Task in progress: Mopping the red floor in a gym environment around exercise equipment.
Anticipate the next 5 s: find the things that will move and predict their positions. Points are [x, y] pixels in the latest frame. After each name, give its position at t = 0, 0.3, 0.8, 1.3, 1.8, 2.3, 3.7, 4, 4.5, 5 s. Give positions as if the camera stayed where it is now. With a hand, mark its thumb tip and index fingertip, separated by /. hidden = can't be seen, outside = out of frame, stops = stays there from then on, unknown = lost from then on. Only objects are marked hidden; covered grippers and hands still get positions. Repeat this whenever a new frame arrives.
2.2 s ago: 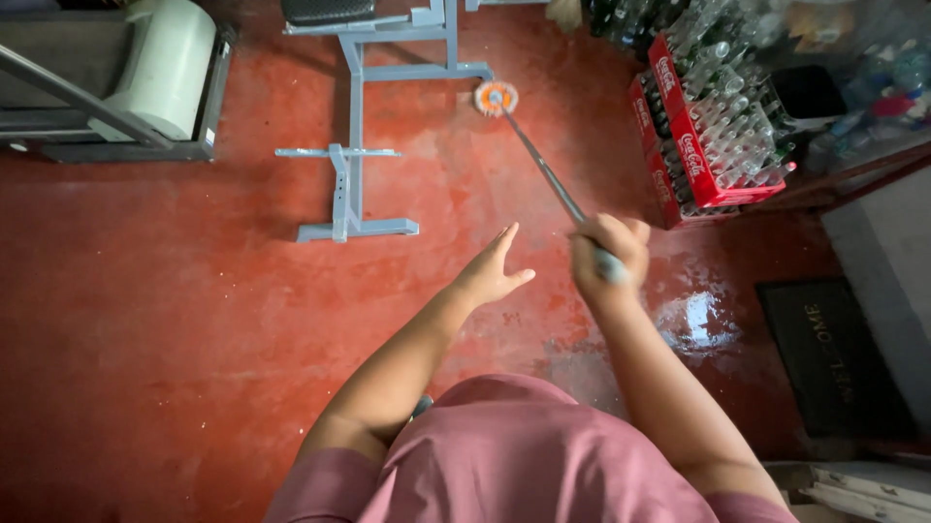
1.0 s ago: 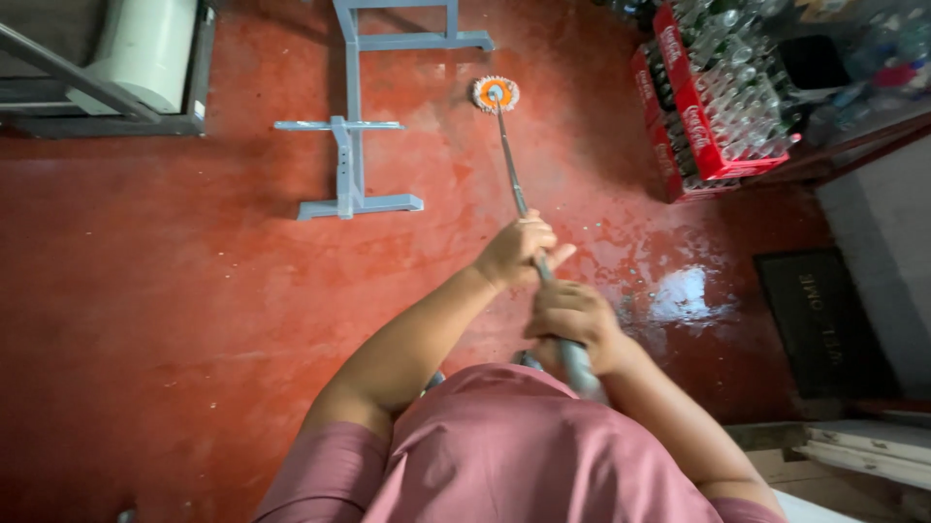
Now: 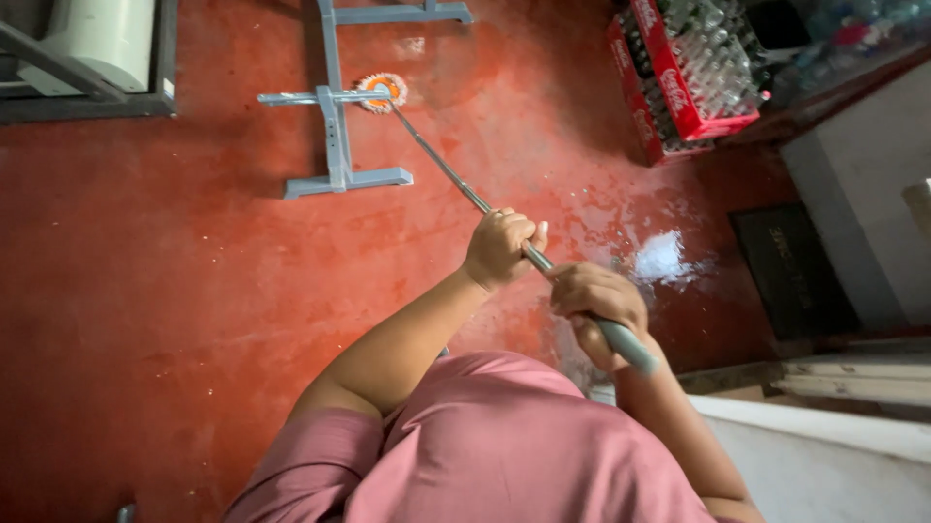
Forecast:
spin mop with orange head and metal handle: [467, 192] [494, 256] [506, 363] [453, 319] [373, 235] [353, 224] [537, 466] [517, 413] [437, 371] [393, 292]
left hand: [544, 229]/[525, 248] [572, 297]/[555, 313] [588, 379]/[565, 399] [558, 365]/[532, 369] [447, 295]/[434, 296] [426, 280]/[417, 284] outside/[610, 522] [593, 457]/[578, 461] [526, 385]/[494, 405] [476, 338]/[447, 361]
right hand: [576, 317]/[557, 317] [613, 401]/[594, 400] outside outside [408, 396]/[402, 388] [385, 369]/[378, 364] outside outside outside outside/[442, 521]

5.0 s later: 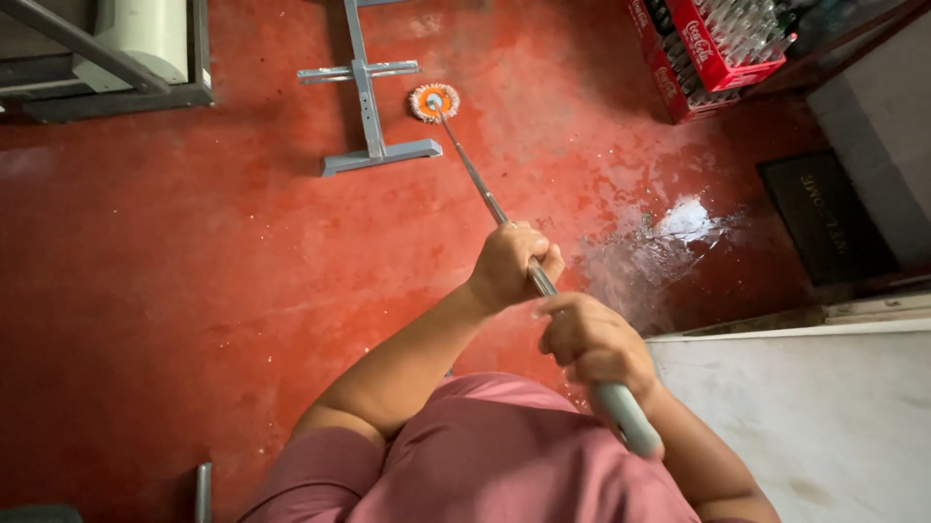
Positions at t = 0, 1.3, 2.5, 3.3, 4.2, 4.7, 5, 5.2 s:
spin mop with orange head and metal handle: [490, 200] [546, 274] [524, 193] [522, 140] [581, 72] [597, 57] stops
left hand: [560, 248]/[532, 272] [602, 311]/[583, 299] [535, 273]/[534, 222] [534, 213]/[537, 163] [598, 124]/[600, 102] [614, 106]/[622, 84] [615, 91]/[618, 73] [622, 102]/[625, 84]
right hand: [555, 390]/[559, 383] [571, 371]/[582, 368] [535, 236]/[550, 253] [539, 186]/[547, 176] [612, 129]/[618, 109] [635, 111]/[634, 103] [642, 78]/[645, 71] [648, 83]/[658, 72]

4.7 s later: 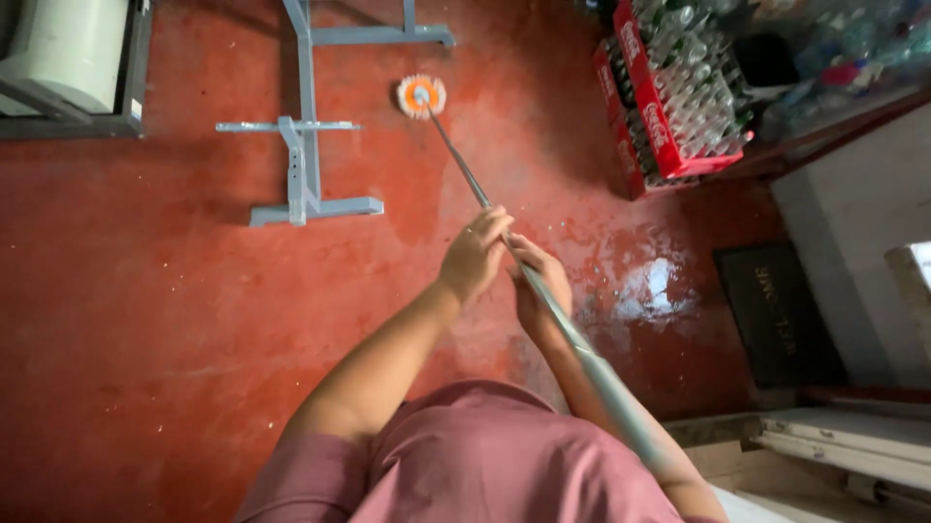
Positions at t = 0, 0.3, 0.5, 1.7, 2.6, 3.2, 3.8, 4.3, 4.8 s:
spin mop with orange head and metal handle: [480, 195] [483, 180] [483, 186] [377, 309] [437, 287] [497, 227] [517, 214] [586, 301] [517, 277]
left hand: [505, 240]/[513, 220] [512, 219]/[516, 201] [520, 231]/[525, 213] [404, 367]/[414, 327] [468, 337]/[477, 314] [516, 283]/[528, 254] [508, 273]/[531, 238] [646, 361]/[655, 366] [540, 324]/[552, 303]
right hand: [508, 268]/[512, 255] [510, 240]/[518, 230] [518, 245]/[528, 235] [367, 415]/[377, 400] [435, 368]/[451, 374] [511, 289]/[511, 297] [522, 283]/[531, 272] [709, 449]/[750, 414] [538, 375]/[546, 369]

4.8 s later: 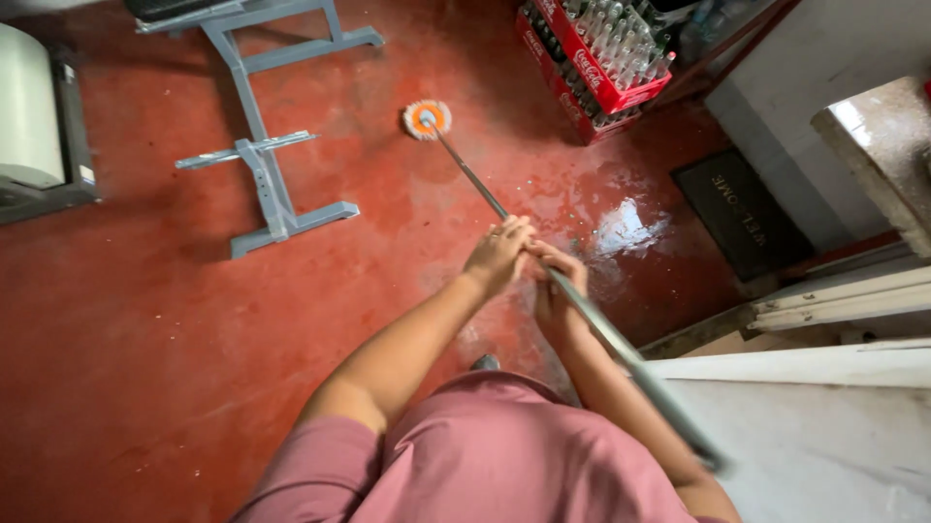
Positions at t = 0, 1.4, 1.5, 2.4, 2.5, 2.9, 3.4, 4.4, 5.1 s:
spin mop with orange head and metal handle: [495, 205] [455, 221] [457, 201] [481, 138] [491, 139] [579, 156] [527, 132] [470, 9] outside
left hand: [527, 254]/[533, 231] [478, 263]/[486, 236] [488, 246]/[494, 218] [513, 211]/[507, 176] [514, 212]/[517, 189] [639, 254]/[634, 218] [556, 201]/[557, 170] [513, 89]/[514, 67] [513, 66]/[509, 49]
right hand: [536, 269]/[542, 262] [472, 309]/[483, 287] [477, 322]/[497, 290] [504, 226]/[518, 232] [522, 223]/[530, 226] [709, 254]/[704, 271] [574, 191]/[566, 203] [512, 42]/[511, 63] outside

